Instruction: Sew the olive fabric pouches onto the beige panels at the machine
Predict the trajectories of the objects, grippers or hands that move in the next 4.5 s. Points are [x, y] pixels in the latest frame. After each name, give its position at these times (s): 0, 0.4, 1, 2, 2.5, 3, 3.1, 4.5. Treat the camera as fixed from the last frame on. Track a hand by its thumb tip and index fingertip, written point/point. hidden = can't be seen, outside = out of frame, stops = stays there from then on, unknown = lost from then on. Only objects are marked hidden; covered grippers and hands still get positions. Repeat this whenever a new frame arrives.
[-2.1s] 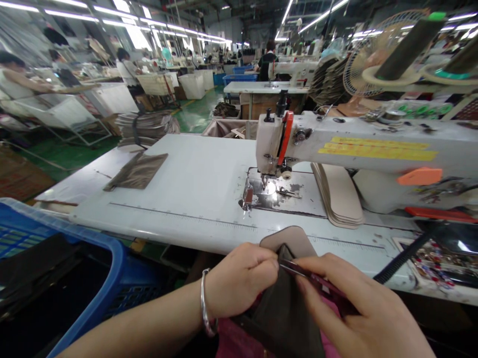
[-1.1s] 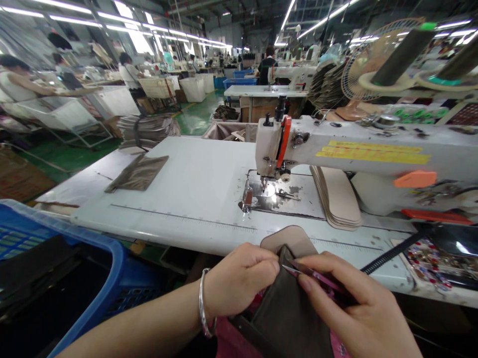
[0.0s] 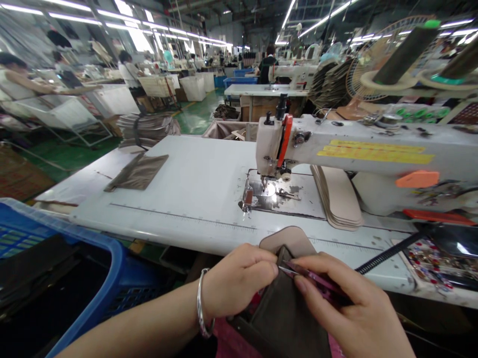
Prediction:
olive fabric pouch with beige panel: [284, 305] [285, 306] [284, 305] [282, 304] [279, 282] [287, 294] [284, 296] [212, 266]
pink thread snips: [314, 279] [315, 280] [316, 279] [314, 278] [366, 251] [368, 262] [366, 265] [344, 211]
left hand: [274, 268]/[263, 285] [276, 269]/[264, 286] [276, 268]/[264, 286] [276, 267]/[262, 285] [292, 262]/[278, 274] [290, 239]/[290, 236] [290, 243]/[291, 244] [271, 205]/[269, 209]
right hand: [301, 279]/[295, 272] [303, 281]/[295, 271] [301, 280]/[296, 270] [300, 281]/[295, 269] [328, 245]/[326, 222] [327, 249]/[325, 237] [324, 251]/[323, 244] [329, 212]/[330, 203]

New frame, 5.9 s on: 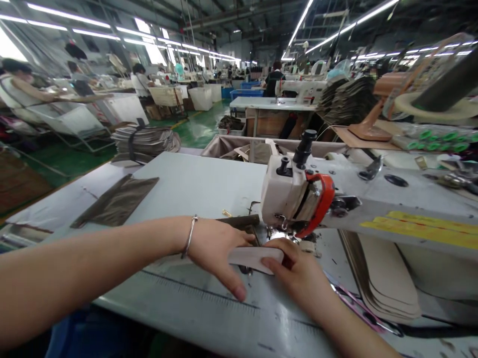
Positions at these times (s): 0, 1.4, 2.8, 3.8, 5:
olive fabric pouch with beige panel: [243, 249] [247, 238] [228, 219] stops
left hand: [243, 297]/[257, 251] [261, 256]/[277, 233] [267, 252]/[271, 249] [268, 245]/[272, 244] [267, 248]/[269, 247]
right hand: [266, 258]/[262, 251] [279, 249]/[272, 242] [282, 259]/[268, 244] [283, 254]/[274, 243] [282, 254]/[271, 245]

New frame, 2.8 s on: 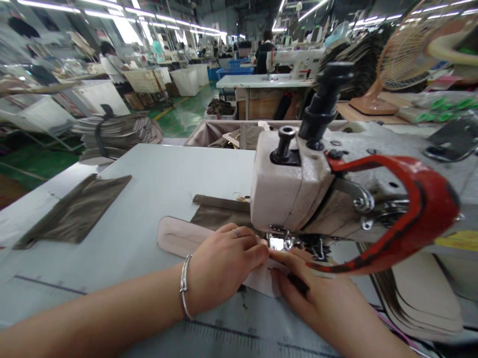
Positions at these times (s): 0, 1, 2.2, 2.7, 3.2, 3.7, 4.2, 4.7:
olive fabric pouch with beige panel: [213, 224] [212, 218] [211, 221] [214, 220] [214, 219] [218, 211] stops
left hand: [264, 262]/[269, 257] [265, 254]/[271, 251] [264, 259]/[267, 257] [261, 257]/[270, 252] [254, 254]/[267, 252] [258, 251]/[264, 252] [256, 246]/[263, 251] [258, 243]/[267, 246]
right hand: [284, 272]/[265, 252] [284, 263]/[272, 248] [284, 264]/[269, 252] [295, 271]/[284, 272] [288, 266]/[273, 253] [287, 265]/[275, 250] [290, 265]/[282, 266] [289, 260]/[285, 267]

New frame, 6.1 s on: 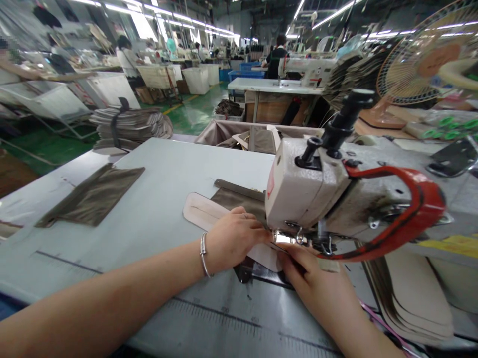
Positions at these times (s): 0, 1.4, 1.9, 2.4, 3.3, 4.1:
pink thread snips: [375, 320] [375, 320] [375, 320] [375, 320] [375, 320] [345, 293]

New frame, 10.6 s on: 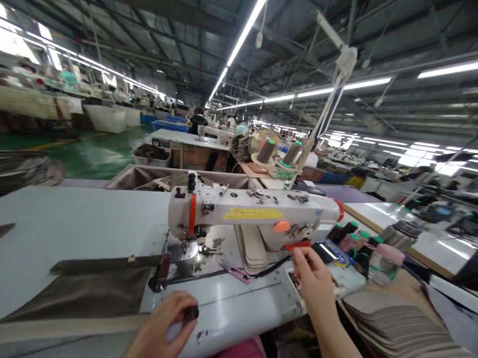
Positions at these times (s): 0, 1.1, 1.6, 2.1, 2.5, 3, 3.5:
dark thread bobbin: [192, 313] hidden hidden [192, 305] [195, 297] hidden hidden
right hand: [296, 254]/[294, 259] [314, 244]/[325, 235] [313, 244]/[324, 234] [307, 256]/[305, 242] [295, 203]/[296, 207] [256, 195]/[265, 196] [251, 195]/[259, 202]

